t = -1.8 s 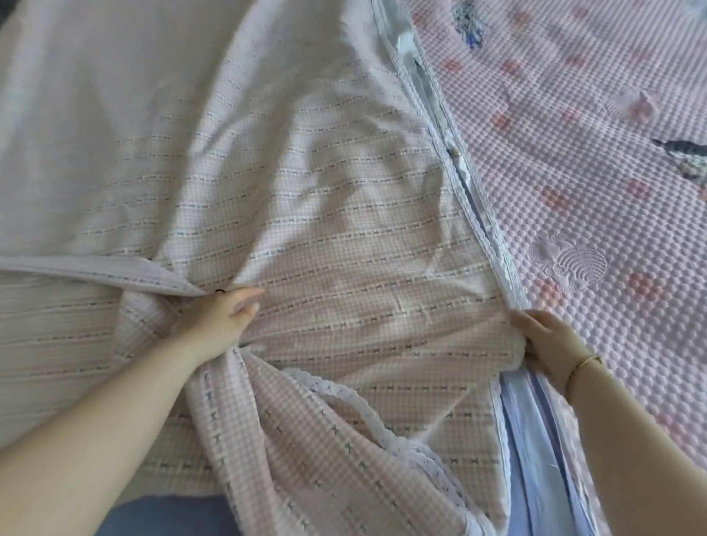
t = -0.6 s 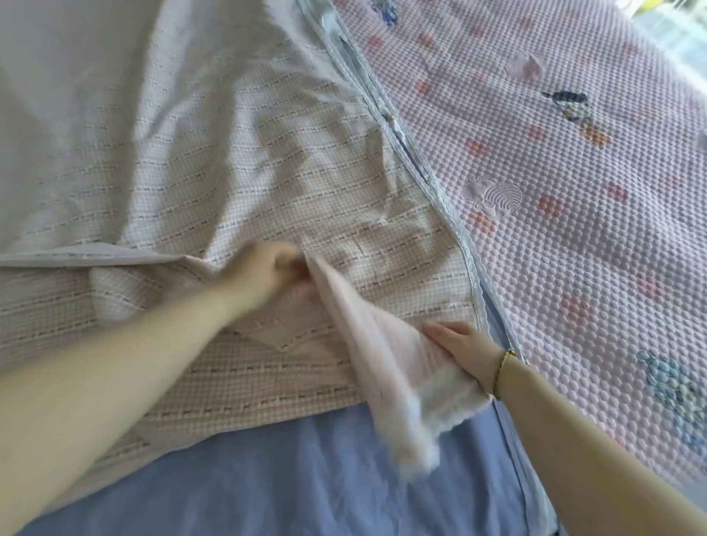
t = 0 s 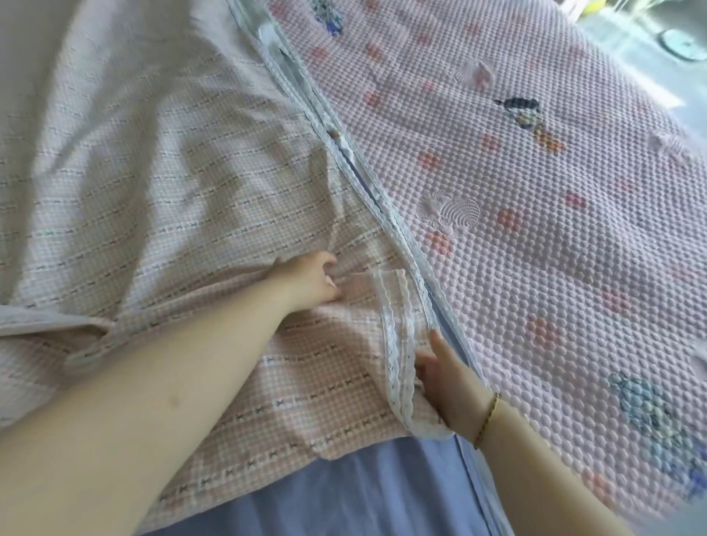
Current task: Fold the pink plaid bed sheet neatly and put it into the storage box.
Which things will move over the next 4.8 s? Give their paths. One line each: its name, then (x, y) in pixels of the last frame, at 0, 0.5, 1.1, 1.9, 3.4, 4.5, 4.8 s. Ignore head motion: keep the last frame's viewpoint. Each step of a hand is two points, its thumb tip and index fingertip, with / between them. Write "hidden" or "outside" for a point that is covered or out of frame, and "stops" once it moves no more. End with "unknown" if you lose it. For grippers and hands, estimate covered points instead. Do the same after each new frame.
pink plaid bed sheet: (199, 216) (228, 112) (216, 139) (231, 138) (235, 122) (141, 161) (106, 162)
left hand: (347, 288)/(336, 262) (319, 77)/(310, 78) (277, 189)/(253, 194) (355, 202)/(377, 203) (323, 174)/(339, 186) (188, 214)/(184, 232) (92, 203)/(57, 237)
right hand: (414, 316)/(372, 364) (383, 305)/(387, 303) (432, 269)/(450, 287) (393, 273)/(391, 273) (402, 272)/(400, 277) (253, 204)/(260, 194) (248, 154)/(277, 164)

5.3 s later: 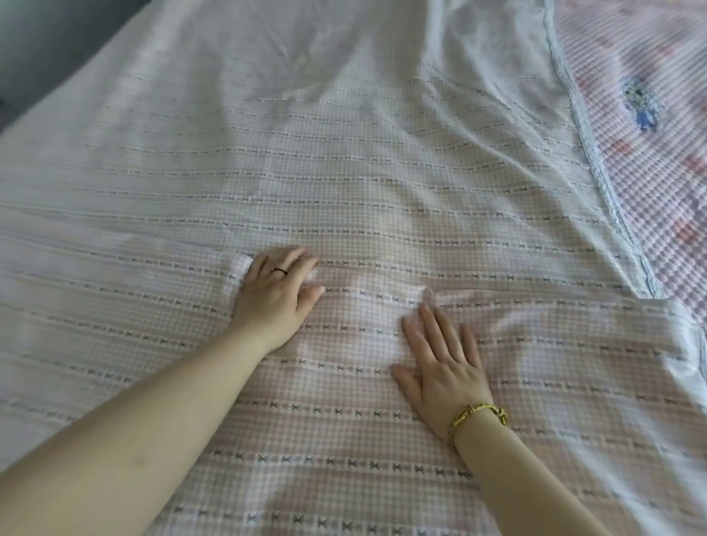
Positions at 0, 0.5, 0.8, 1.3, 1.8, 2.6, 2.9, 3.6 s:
pink plaid bed sheet: (353, 221) (246, 187) (140, 183) outside outside outside outside outside
left hand: (327, 284)/(315, 252) (99, 260)/(115, 233) outside outside outside outside outside outside
right hand: (392, 358)/(405, 303) (358, 323)/(375, 281) (136, 265)/(163, 229) outside outside outside outside outside

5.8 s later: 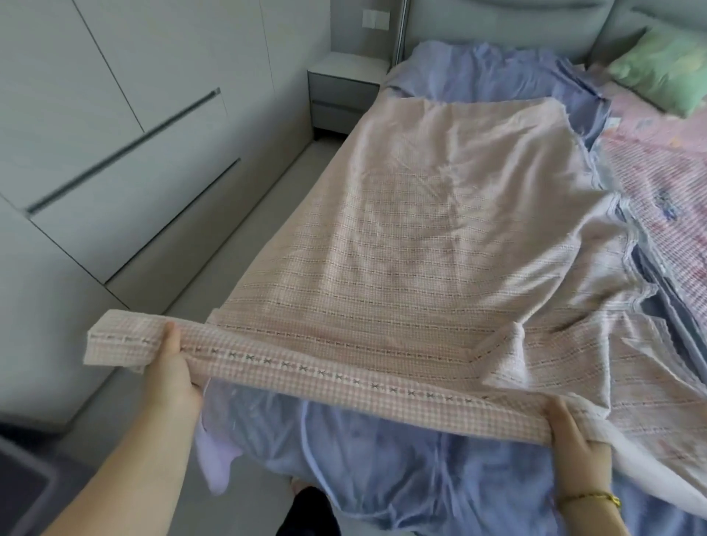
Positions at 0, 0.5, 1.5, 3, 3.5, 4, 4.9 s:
pink plaid bed sheet: (442, 265) (403, 183) (467, 208) (598, 262) (600, 272) (607, 270) (636, 243)
left hand: (178, 320)/(203, 323) (235, 193)/(238, 204) (527, 292)/(515, 268) (673, 356)/(641, 327) (698, 379)/outside (688, 382)/(674, 377) (658, 252)/(656, 259)
right hand: (536, 389)/(524, 384) (493, 199)/(498, 216) (641, 356)/(644, 355) (694, 365)/(695, 371) outside (685, 356)/(669, 355) outside

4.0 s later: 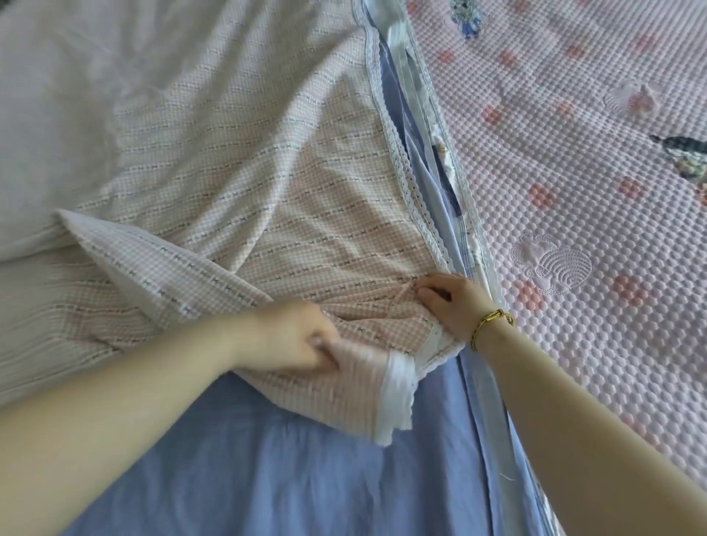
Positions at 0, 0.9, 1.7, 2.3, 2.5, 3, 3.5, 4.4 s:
pink plaid bed sheet: (221, 199) (285, 116) (284, 133) (269, 136) (281, 129) (263, 148) (180, 185) (142, 199)
left hand: (350, 374)/(325, 375) (378, 110)/(368, 128) (363, 154)/(344, 135) (356, 137)/(344, 126) (419, 138)/(399, 126) (386, 209)/(381, 189) (159, 276)/(138, 259) (147, 268)/(140, 263)
right hand: (418, 284)/(409, 281) (494, 276)/(516, 295) (458, 247)/(469, 267) (466, 239)/(470, 272) (464, 242)/(469, 271) (459, 238)/(470, 271) (224, 285)/(231, 252) (238, 182)/(252, 151)

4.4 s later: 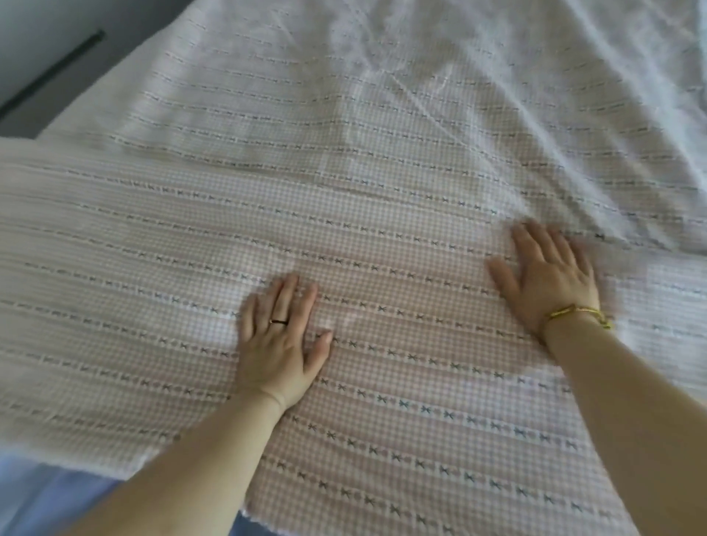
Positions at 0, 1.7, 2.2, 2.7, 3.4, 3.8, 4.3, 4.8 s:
pink plaid bed sheet: (353, 221) (697, 518) outside (406, 482) (209, 326) (100, 275) outside outside
left hand: (326, 315)/(306, 290) outside outside outside outside outside outside outside

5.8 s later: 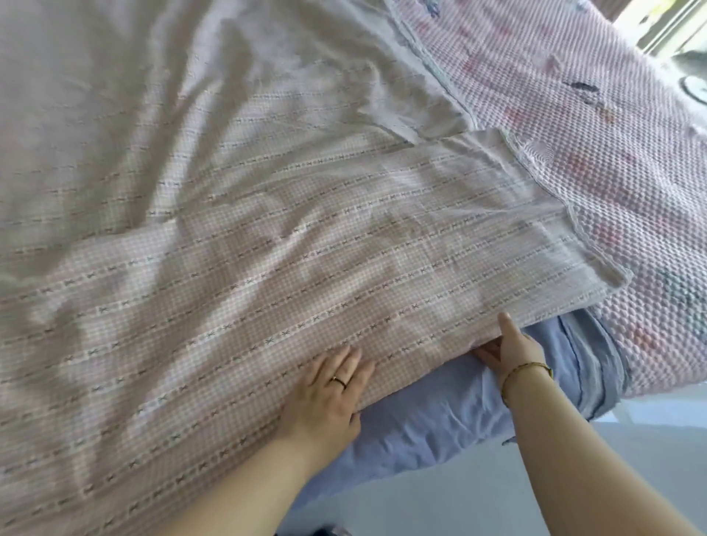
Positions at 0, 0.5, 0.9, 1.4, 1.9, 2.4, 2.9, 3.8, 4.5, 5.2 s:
pink plaid bed sheet: (243, 221) (343, 200) (375, 220) (358, 266) (314, 267) (365, 147) outside (255, 79) (111, 81) outside
left hand: (357, 404)/(364, 357) (423, 365)/(424, 343) (446, 407)/(458, 380) (427, 425)/(442, 463) (358, 422)/(366, 419) (294, 332)/(292, 319) outside (255, 160)/(231, 142) (20, 431)/(8, 379) outside
right hand: (497, 312)/(483, 319) (576, 268)/(562, 274) (617, 304)/(616, 312) (635, 358)/(623, 361) (639, 329)/(623, 336) outside outside (404, 130)/(398, 117) (179, 215)/(171, 211) outside

